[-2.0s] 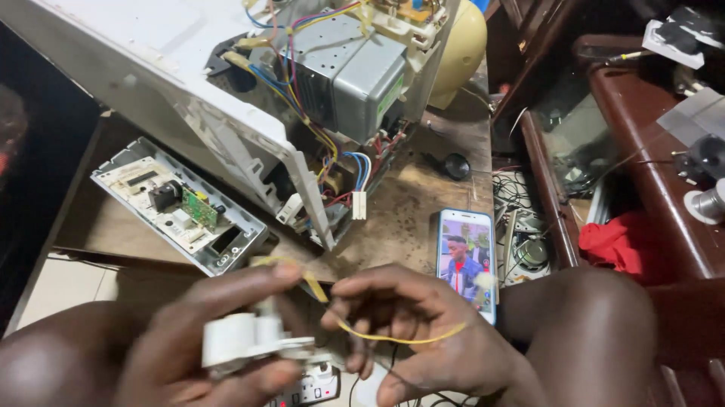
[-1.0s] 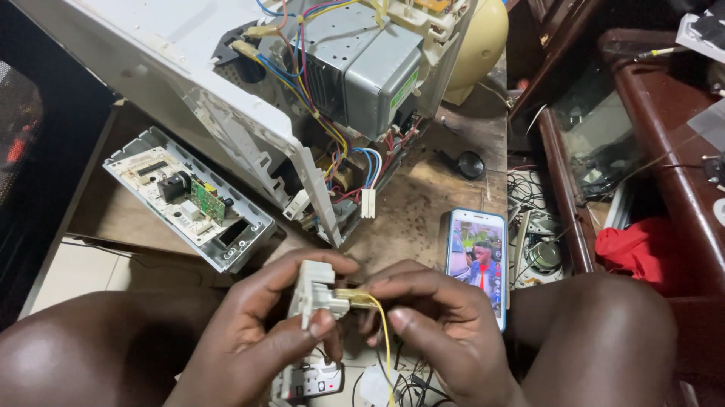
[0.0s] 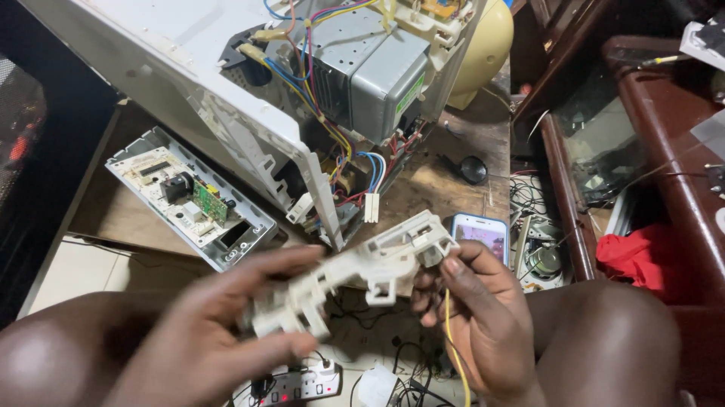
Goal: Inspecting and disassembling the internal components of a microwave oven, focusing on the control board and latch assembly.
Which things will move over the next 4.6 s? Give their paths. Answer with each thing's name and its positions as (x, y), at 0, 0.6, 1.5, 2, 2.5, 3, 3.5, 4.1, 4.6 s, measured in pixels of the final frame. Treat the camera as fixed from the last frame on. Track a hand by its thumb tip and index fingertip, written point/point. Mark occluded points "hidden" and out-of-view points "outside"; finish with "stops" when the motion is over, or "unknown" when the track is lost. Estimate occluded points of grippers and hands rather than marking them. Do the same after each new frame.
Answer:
white plastic latch bracket with yellow wire: (353, 271) (258, 259) (280, 251) (271, 235) (269, 226) (228, 225) (226, 235) (240, 225) (207, 217)
small white wired microswitch: (300, 208) (300, 208) (348, 178) (370, 164) (371, 172) (348, 192) (351, 207) stops
left hand: (304, 349)/(317, 260) (194, 278)/(244, 220) (219, 233)/(263, 178) (225, 216)/(262, 189) (252, 213)/(236, 165) (209, 180)/(184, 147) (161, 186)/(185, 166) (203, 226)/(239, 180) (221, 230)/(269, 209)
right hand: (452, 269)/(441, 258) (336, 357)/(331, 345) (358, 207)/(333, 162) (366, 185)/(356, 153) (370, 192)/(362, 154) (363, 214)/(347, 168) (357, 238)/(371, 205) (306, 293)/(314, 276) (306, 299)/(305, 263)

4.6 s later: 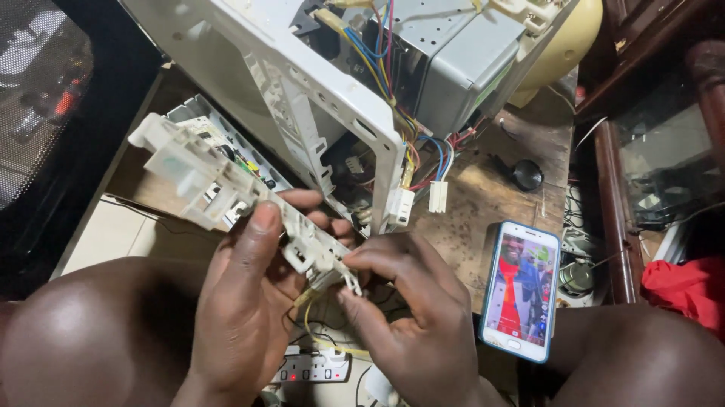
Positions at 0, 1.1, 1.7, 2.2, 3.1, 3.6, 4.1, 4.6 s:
white plastic latch bracket with yellow wire: (249, 201) (225, 213) (245, 213) (256, 216) (261, 214) (263, 215) (275, 223) (284, 219)
left hand: (264, 218)/(314, 199) (259, 239)/(307, 204) (300, 237)/(317, 207) (318, 243)/(325, 217) (319, 238)/(322, 208) (320, 239)/(311, 197) (332, 248)/(309, 194) (332, 247)/(293, 190)
right hand: (345, 302)/(350, 264) (351, 310)/(338, 282) (540, 259)/(534, 245) (533, 285)/(538, 203) (542, 264)/(540, 210) (554, 244)/(556, 216) (544, 274)/(546, 224) (543, 297)/(537, 213)

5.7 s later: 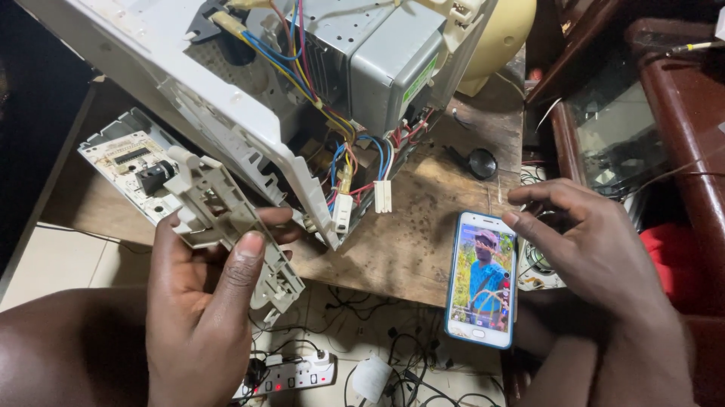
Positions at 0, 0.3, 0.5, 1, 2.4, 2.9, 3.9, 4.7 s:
white plastic latch bracket with yellow wire: (227, 220) (231, 229) (234, 227) (243, 222) (260, 193) (265, 197) (265, 213) (250, 228)
small white wired microswitch: (342, 213) (342, 213) (342, 213) (344, 216) (290, 179) stops
left hand: (255, 249)/(238, 207) (253, 251)/(240, 205) (290, 262)/(244, 210) (279, 251)/(261, 208) (272, 222)/(246, 161) (274, 230)/(247, 169) (270, 231)/(246, 174) (233, 236)/(230, 161)
right hand: (510, 221)/(513, 204) (483, 223)/(479, 213) (424, 245)/(422, 235) (361, 233)/(338, 194) (324, 191)/(302, 160) (324, 188)/(309, 165) (323, 191)/(312, 167) (324, 194)/(317, 166)

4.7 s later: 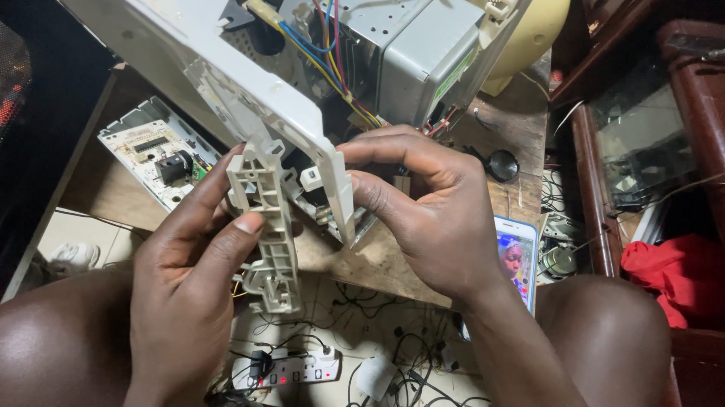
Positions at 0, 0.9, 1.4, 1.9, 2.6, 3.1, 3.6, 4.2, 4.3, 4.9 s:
white plastic latch bracket with yellow wire: (266, 224) (235, 240) (252, 225) (258, 221) (282, 213) (293, 210) (296, 217) (291, 218) (291, 218) (245, 216)
left hand: (250, 231)/(248, 154) (197, 211)/(246, 171) (218, 205)/(251, 171) (232, 213)/(233, 187) (293, 235)/(261, 189) (308, 238)/(266, 180) (314, 246)/(292, 197) (304, 250)/(283, 194) (304, 249)/(282, 194) (234, 230)/(195, 168)

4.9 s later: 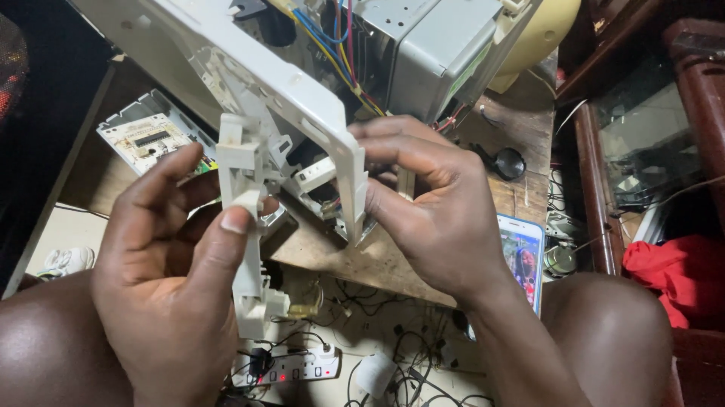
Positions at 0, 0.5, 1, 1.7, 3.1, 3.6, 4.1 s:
white plastic latch bracket with yellow wire: (247, 209) (255, 219) (260, 235) (249, 246) (289, 197) stops
left hand: (236, 223)/(196, 158) (215, 215)/(224, 156) (208, 210)/(235, 172) (199, 201)/(245, 175) (302, 226)/(258, 178) (312, 231)/(258, 172) (305, 231)/(255, 168)

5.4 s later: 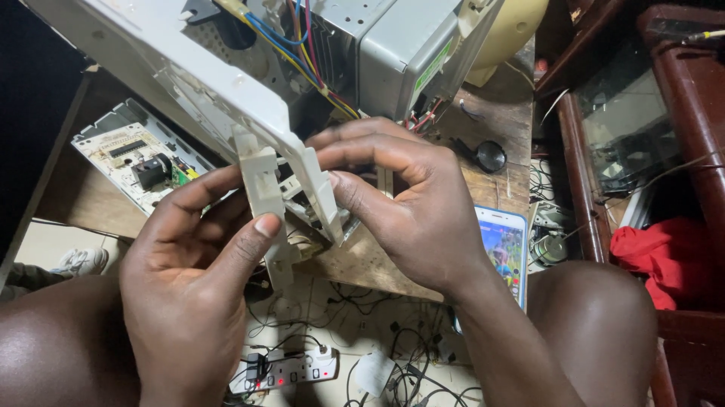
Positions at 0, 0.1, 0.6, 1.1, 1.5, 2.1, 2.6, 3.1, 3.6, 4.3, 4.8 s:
white plastic latch bracket with yellow wire: (267, 206) (264, 206) (258, 207) (251, 216) (254, 218) (253, 219) (259, 210) (260, 208) (252, 201) (241, 198) (231, 181)
small white wired microswitch: (290, 187) (288, 187) (285, 179) (297, 199) (302, 203) (281, 174) (271, 166) (274, 169) (281, 171) (284, 180) (266, 173)
left hand: (268, 230)/(243, 176) (266, 231)/(243, 175) (253, 232)/(238, 169) (228, 235)/(239, 174) (221, 228)/(239, 174) (230, 244)/(242, 171) (239, 230)/(232, 160) (241, 230)/(230, 168) (283, 214)/(225, 159) (256, 226)/(216, 163) (271, 199)/(212, 161)
right hand: (336, 192)/(314, 170) (335, 193)/(314, 171) (334, 187)/(313, 167) (327, 188)/(315, 172) (335, 196)/(317, 177) (333, 188)/(308, 157) (333, 193)/(306, 170) (335, 199)/(309, 165) (331, 192)/(308, 176) (326, 190)/(326, 166) (331, 193)/(319, 172)

